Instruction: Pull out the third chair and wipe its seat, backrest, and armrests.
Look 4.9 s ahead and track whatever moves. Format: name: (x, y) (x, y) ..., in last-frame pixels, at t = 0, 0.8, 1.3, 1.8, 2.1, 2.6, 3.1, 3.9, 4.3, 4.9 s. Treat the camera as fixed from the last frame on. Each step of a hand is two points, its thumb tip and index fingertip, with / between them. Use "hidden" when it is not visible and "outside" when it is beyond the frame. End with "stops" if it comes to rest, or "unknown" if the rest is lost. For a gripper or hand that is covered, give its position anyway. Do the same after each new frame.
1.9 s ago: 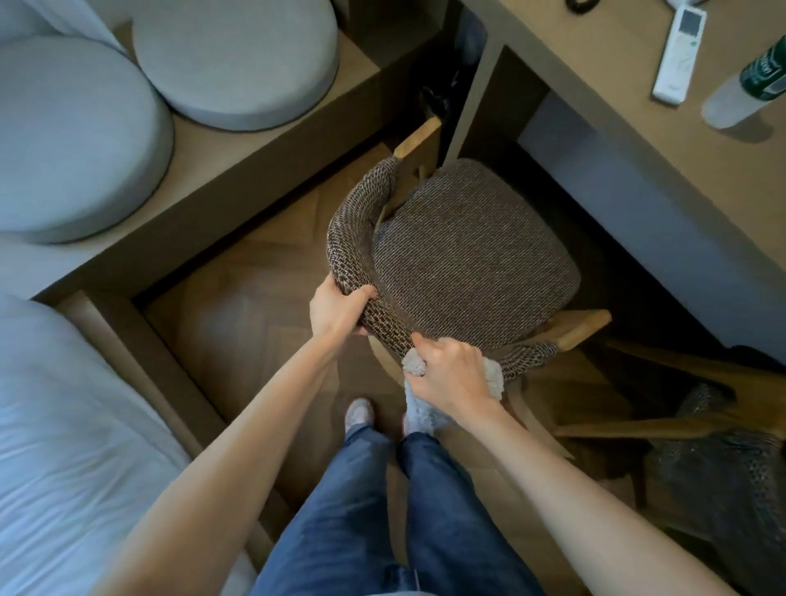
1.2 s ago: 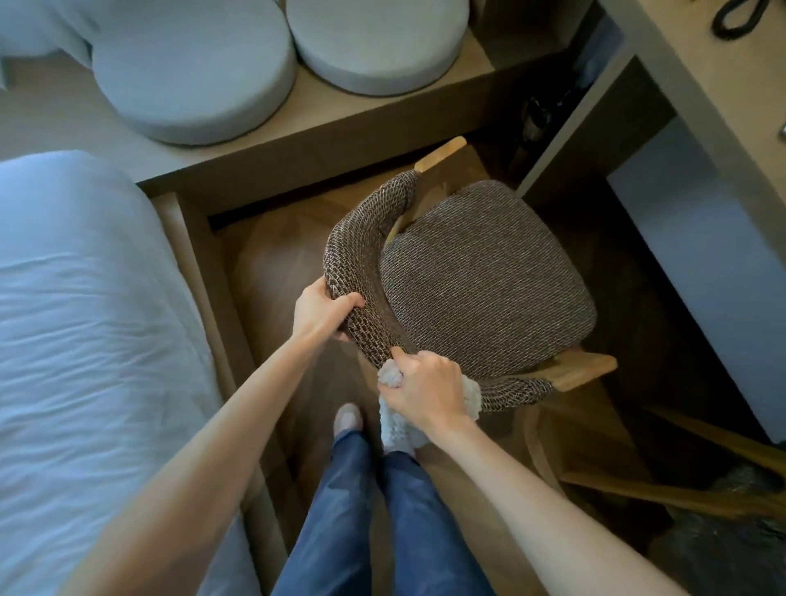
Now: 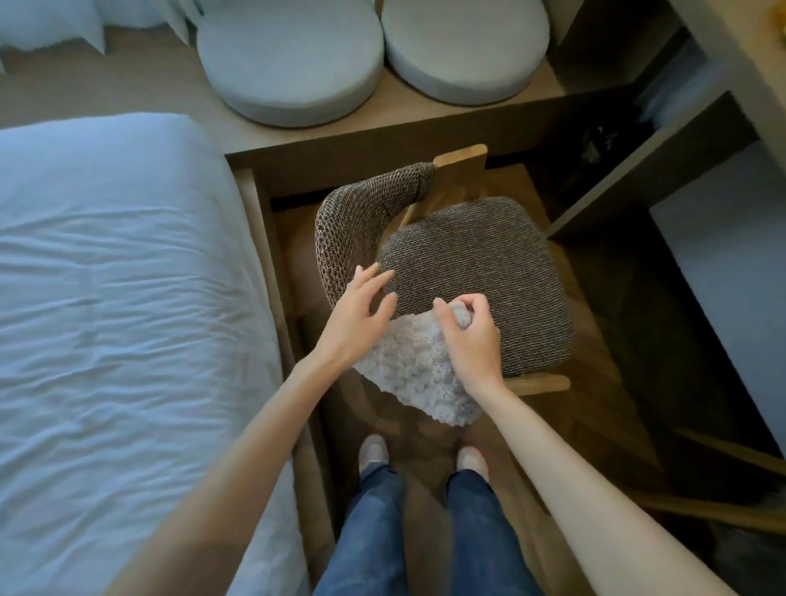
light gray cleaning cloth: (415, 362) (643, 402) (586, 327) (554, 259) (584, 241) (540, 238) (494, 286) (470, 294) (424, 266) (421, 314)
left hand: (395, 294)/(391, 264) (613, 363)/(612, 373) (567, 305)/(558, 302) (537, 238)/(515, 242) (571, 231)/(530, 239) (546, 272)/(510, 257) (491, 292)/(478, 293) (448, 320)/(439, 315) (447, 333)/(431, 335) (442, 332)/(423, 338)
right hand: (435, 299)/(449, 309) (674, 359)/(677, 348) (627, 331)/(623, 329) (573, 250)/(568, 253) (572, 218)/(573, 222) (548, 224)/(543, 224) (488, 279)/(480, 275) (481, 307)/(453, 302) (430, 276)/(406, 264) (426, 314)/(407, 310)

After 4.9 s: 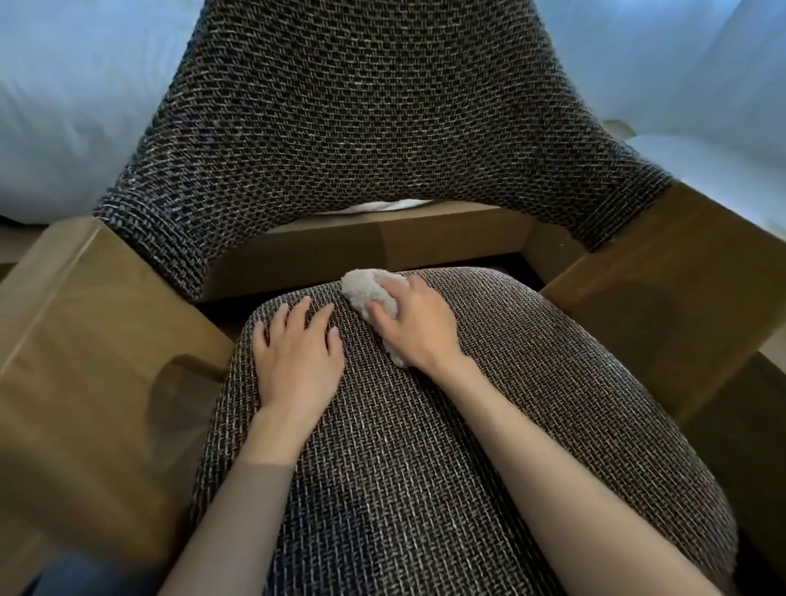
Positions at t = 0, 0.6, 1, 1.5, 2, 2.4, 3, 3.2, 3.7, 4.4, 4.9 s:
light gray cleaning cloth: (372, 299) (353, 290) (342, 292) (316, 273) (419, 275) (410, 283) (556, 312) (516, 316) (493, 360) (528, 380) (570, 352)
left hand: (333, 323)/(325, 296) (316, 331)/(301, 307) (309, 337)/(300, 310) (302, 336)/(281, 308) (303, 334)/(290, 307) (301, 335)/(285, 310) (352, 383)/(347, 345) (350, 378)/(348, 345) (344, 389)/(344, 352) (373, 391)/(374, 356) (380, 404)/(382, 365)
right hand: (371, 299)/(379, 275) (359, 270)/(367, 288) (331, 293)/(341, 274) (313, 277)/(311, 256) (426, 281)/(424, 264) (417, 286)/(414, 276) (566, 321)/(562, 300) (520, 324)/(525, 309) (492, 360)/(495, 332) (526, 379)/(531, 345) (565, 363)/(567, 336)

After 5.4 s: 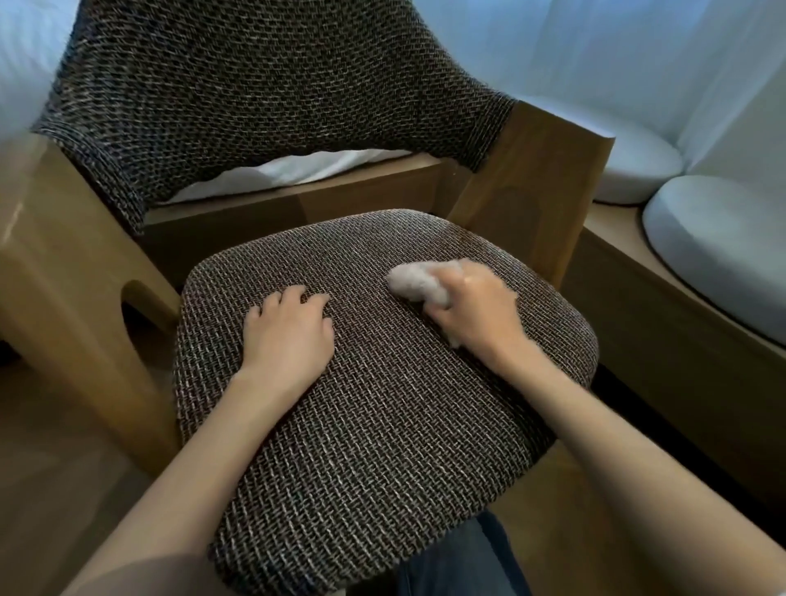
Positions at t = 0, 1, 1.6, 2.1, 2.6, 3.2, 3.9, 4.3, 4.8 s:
light gray cleaning cloth: (425, 286) (485, 308) (498, 334) (403, 265) (350, 319) (431, 384) (375, 264) (362, 208) (313, 165)
left hand: (329, 313)/(324, 284) (358, 315)/(354, 287) (368, 325)/(365, 299) (303, 324)/(295, 297) (297, 334)/(294, 304) (370, 454)/(355, 410) (300, 302)/(303, 289) (282, 267)/(285, 245) (274, 225)/(278, 208)
right hand: (431, 298)/(424, 273) (485, 319)/(485, 310) (499, 349)/(503, 338) (394, 265)/(404, 270) (348, 326)/(351, 328) (430, 410)/(431, 374) (371, 278)/(379, 256) (362, 206)/(372, 199) (311, 164)/(320, 171)

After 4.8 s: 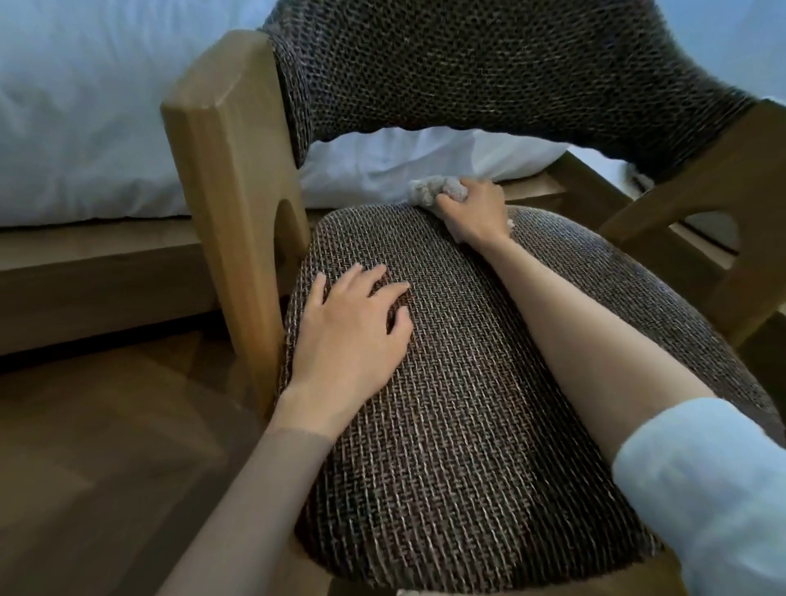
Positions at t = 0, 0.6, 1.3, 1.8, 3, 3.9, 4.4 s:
light gray cleaning cloth: (442, 197) (482, 369) (461, 216) (397, 235) (401, 223) (370, 365) (357, 241)
left hand: (405, 299)/(407, 269) (381, 276)/(383, 248) (371, 280)/(362, 249) (358, 272)/(342, 242) (365, 325)/(364, 294) (262, 377)/(225, 331) (283, 322)/(258, 293)
right hand: (441, 196)/(448, 204) (487, 380)/(481, 375) (460, 199)/(458, 195) (395, 233)/(405, 252) (401, 213)/(396, 199) (342, 368)/(369, 387) (349, 200)/(348, 212)

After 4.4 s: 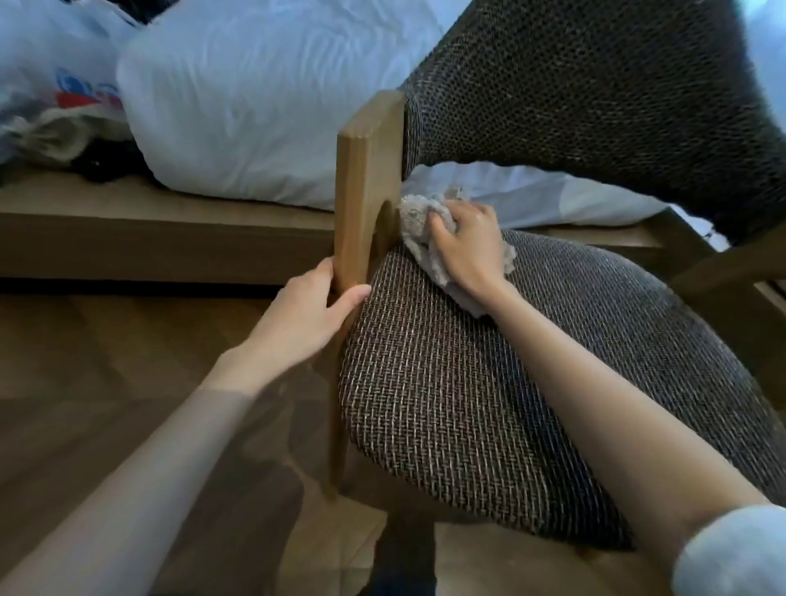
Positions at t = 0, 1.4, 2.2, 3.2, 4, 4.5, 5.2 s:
light gray cleaning cloth: (434, 243) (431, 441) (748, 509) (433, 449) (720, 492) (608, 452) (452, 355)
left hand: (368, 280)/(356, 261) (393, 319)/(376, 319) (573, 390)/(575, 366) (433, 345)/(454, 335) (527, 401)/(539, 372) (475, 382)/(483, 349) (374, 216)/(343, 215)
right hand: (434, 211)/(432, 221) (415, 485)/(394, 456) (751, 521)/(721, 490) (415, 441)/(425, 426) (728, 494)/(723, 494) (599, 438)/(618, 473) (454, 317)/(456, 352)

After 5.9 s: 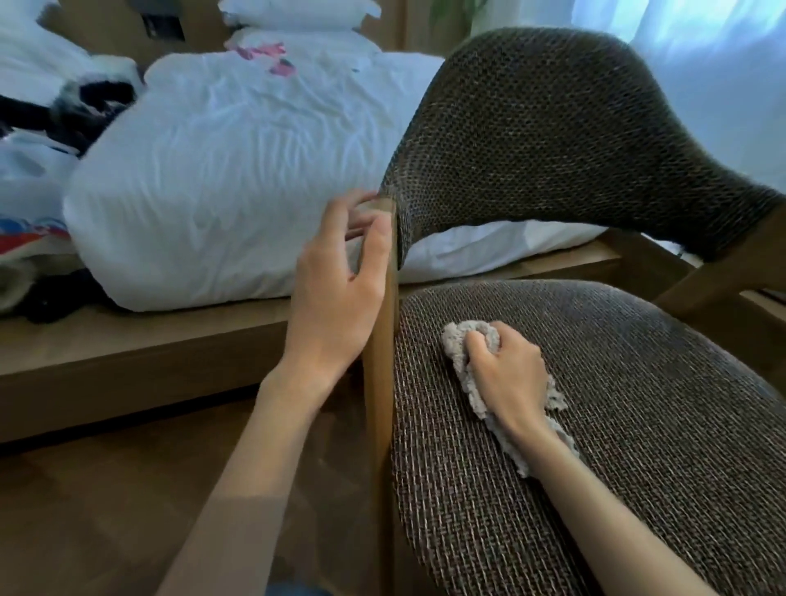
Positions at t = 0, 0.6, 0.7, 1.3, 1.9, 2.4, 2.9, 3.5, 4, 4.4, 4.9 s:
light gray cleaning cloth: (476, 369) (542, 157) (558, 109) (537, 110) (537, 58) (499, 151) (503, 75) (473, 221) (467, 77) (450, 237) (454, 111)
left hand: (384, 216)/(386, 199) (472, 111)/(451, 54) (473, 103)/(455, 50) (468, 104)/(459, 51) (468, 102)/(462, 46) (459, 91)/(456, 51) (459, 94)/(452, 53) (450, 82)/(444, 60) (436, 86)/(438, 67) (438, 82)/(440, 65) (439, 82)/(445, 71)
right hand: (475, 330)/(483, 359) (556, 124)/(563, 113) (569, 82)/(578, 67) (526, 128)/(530, 115) (534, 34)/(541, 8) (496, 153)/(498, 134) (506, 57)/(512, 30) (470, 228)/(468, 204) (461, 51)/(466, 54) (457, 220)/(461, 222) (467, 69)/(469, 55)

